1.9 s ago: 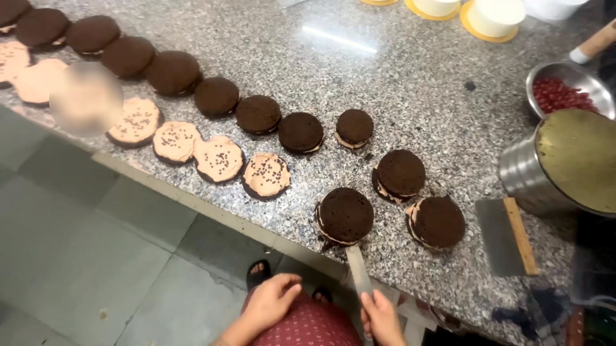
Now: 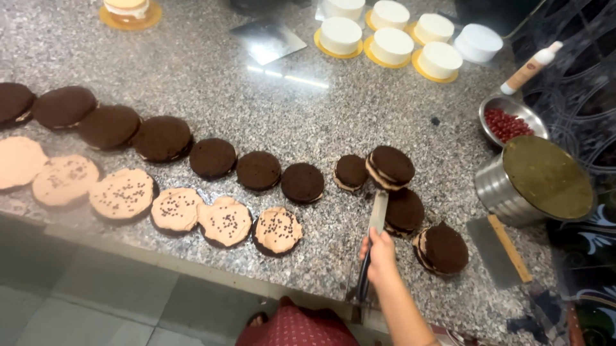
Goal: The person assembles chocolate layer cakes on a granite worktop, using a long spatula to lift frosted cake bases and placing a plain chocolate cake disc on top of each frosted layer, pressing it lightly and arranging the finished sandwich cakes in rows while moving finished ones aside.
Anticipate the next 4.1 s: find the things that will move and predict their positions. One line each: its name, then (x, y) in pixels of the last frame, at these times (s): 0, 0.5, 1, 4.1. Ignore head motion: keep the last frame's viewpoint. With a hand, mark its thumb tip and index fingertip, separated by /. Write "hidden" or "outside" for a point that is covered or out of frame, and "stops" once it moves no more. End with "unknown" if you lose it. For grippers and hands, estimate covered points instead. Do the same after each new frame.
long metal spatula with black handle: (373, 231) (367, 208) (362, 260) (343, 266)
chocolate sandwich cake: (390, 167) (391, 151) (382, 152) (382, 152)
right hand: (373, 229)/(371, 237) (363, 206)/(360, 211) (358, 268)/(358, 272) (334, 287)/(337, 283)

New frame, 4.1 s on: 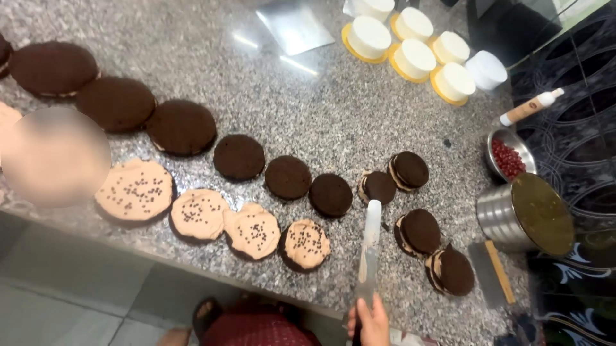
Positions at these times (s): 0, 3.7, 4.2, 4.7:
long metal spatula with black handle: (367, 279) hidden hidden (368, 303)
chocolate cake disc: (330, 194) hidden hidden (306, 239)

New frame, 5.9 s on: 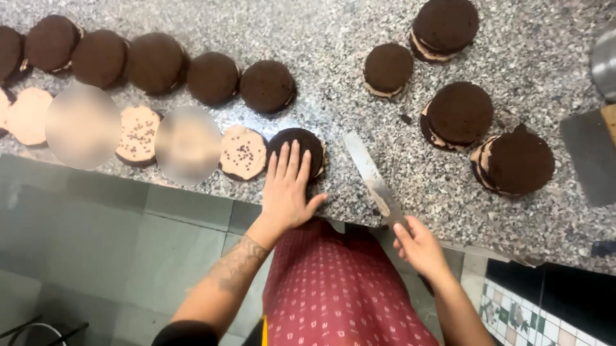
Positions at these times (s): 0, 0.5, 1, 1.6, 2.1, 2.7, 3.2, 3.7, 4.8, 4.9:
long metal spatula with black handle: (389, 207) (384, 207) (381, 208) (375, 242) (478, 195) (388, 176) (398, 115) (324, 157) (429, 230) (414, 230)
chocolate cake disc: (296, 154) (298, 144) (300, 149) (332, 170) (342, 160) (349, 165) stops
frosted cake base with chocolate chips: (298, 161) hidden hidden (333, 176) (343, 167) (313, 178) (284, 188) (284, 188) hidden hidden
left hand: (325, 198)/(303, 153) (322, 188)/(304, 143) (312, 187)/(297, 141) (352, 218)/(344, 168) (369, 208)/(362, 160) (325, 177)/(324, 151) (211, 210)/(217, 203) (235, 218)/(243, 212) (389, 203)/(379, 158) (380, 202)/(371, 159)

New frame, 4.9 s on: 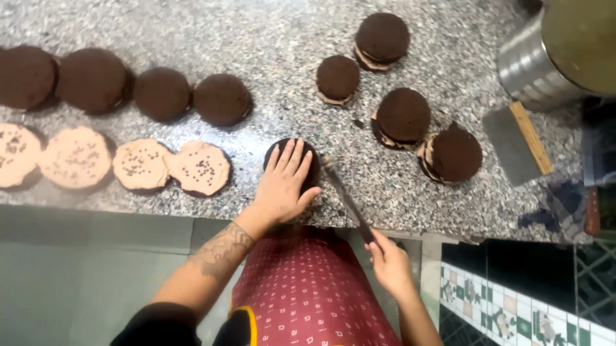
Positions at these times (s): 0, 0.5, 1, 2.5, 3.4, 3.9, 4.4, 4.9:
long metal spatula with black handle: (354, 211) (328, 224) (316, 121) (265, 189) (277, 200) (349, 189) (346, 199) (322, 195)
chocolate cake disc: (292, 163) (283, 156) (287, 48) (277, 21) stops
frosted cake base with chocolate chips: hidden (293, 161) (293, 59) (280, 31) stops
chocolate cake disc: (222, 99) (222, 99) (222, 99) (169, 164) (145, 176) (160, 166) stops
left hand: (317, 189)/(305, 149) (191, 224)/(175, 202) (133, 241)/(116, 224) (187, 207)/(192, 194) (187, 191)/(202, 183) (222, 195)/(189, 176) (227, 188)/(188, 152) (229, 192)/(188, 156)
right hand: (374, 244)/(372, 228) (337, 234)/(334, 235) (321, 127)/(315, 131) (279, 196)/(274, 192) (298, 214)/(293, 207) (360, 213)/(356, 205) (358, 218)/(353, 209) (339, 215)/(335, 207)

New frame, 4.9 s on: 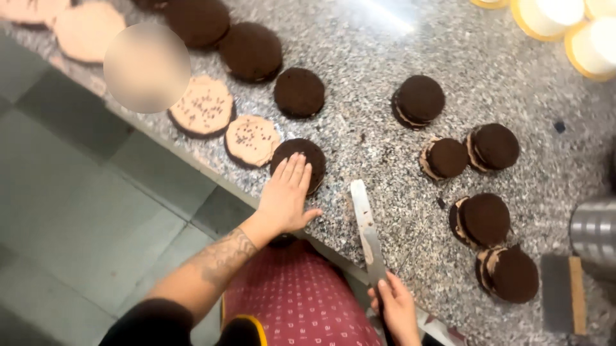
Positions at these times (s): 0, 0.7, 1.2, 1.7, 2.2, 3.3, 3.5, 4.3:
long metal spatula with black handle: (372, 255) (341, 254) (377, 306) (411, 272) (404, 262) (412, 176) (392, 158) (437, 215)
chocolate cake disc: (298, 164) (324, 179) (373, 208) (352, 195) (354, 196) (365, 200) stops
frosted cake base with chocolate chips: (298, 172) (319, 186) (333, 193) (345, 200) hidden (358, 205) stops
left hand: (319, 212)/(304, 163) (337, 219)/(331, 176) (377, 242)/(380, 214) (380, 180)/(373, 174) (382, 223)/(374, 191) (273, 195)/(274, 182) (225, 191)/(226, 181) (308, 203)/(311, 197)
right hand: (381, 283)/(378, 272) (347, 264)/(343, 256) (388, 329)/(381, 322) (422, 303)/(413, 296) (414, 285)/(406, 277) (453, 192)/(431, 172) (423, 156)/(403, 149) (455, 239)/(452, 222)

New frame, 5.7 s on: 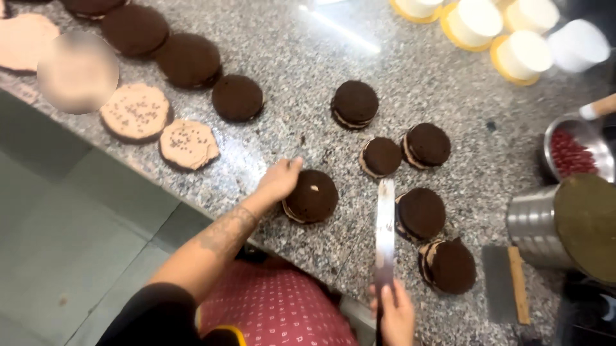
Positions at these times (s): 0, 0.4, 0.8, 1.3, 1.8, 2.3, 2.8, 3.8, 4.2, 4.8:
long metal spatula with black handle: (385, 259) (358, 285) (350, 277) (357, 278) (349, 299) (327, 200) (305, 198) (274, 159) (267, 180) (241, 222)
chocolate cake disc: (311, 195) (322, 209) (324, 209) (315, 202) (331, 203) (313, 135) (303, 104) (293, 101) stops
frosted cake base with chocolate chips: (308, 202) (317, 214) (319, 214) (314, 187) (310, 163) (306, 140) (296, 109) (288, 107) stops
chocolate cake disc: (238, 97) (238, 97) (238, 97) (238, 97) (238, 97) (238, 97) (238, 97) (239, 104) (226, 113) (199, 138)
left hand: (299, 159)/(291, 162) (304, 170)/(303, 175) (300, 173)/(303, 178) (330, 236)/(329, 193) (315, 223)/(315, 199) (165, 227)/(155, 212) (126, 217)/(115, 202) (133, 240)/(116, 228) (139, 213)/(129, 200) (109, 167)/(112, 157)
right hand: (384, 287)/(383, 275) (350, 305)/(358, 290) (334, 297)/(342, 282) (350, 303)/(357, 288) (359, 324)/(356, 321) (329, 207)/(326, 207) (307, 207)/(304, 210) (274, 164)/(273, 164) (271, 187)/(269, 186) (241, 231)/(241, 232)

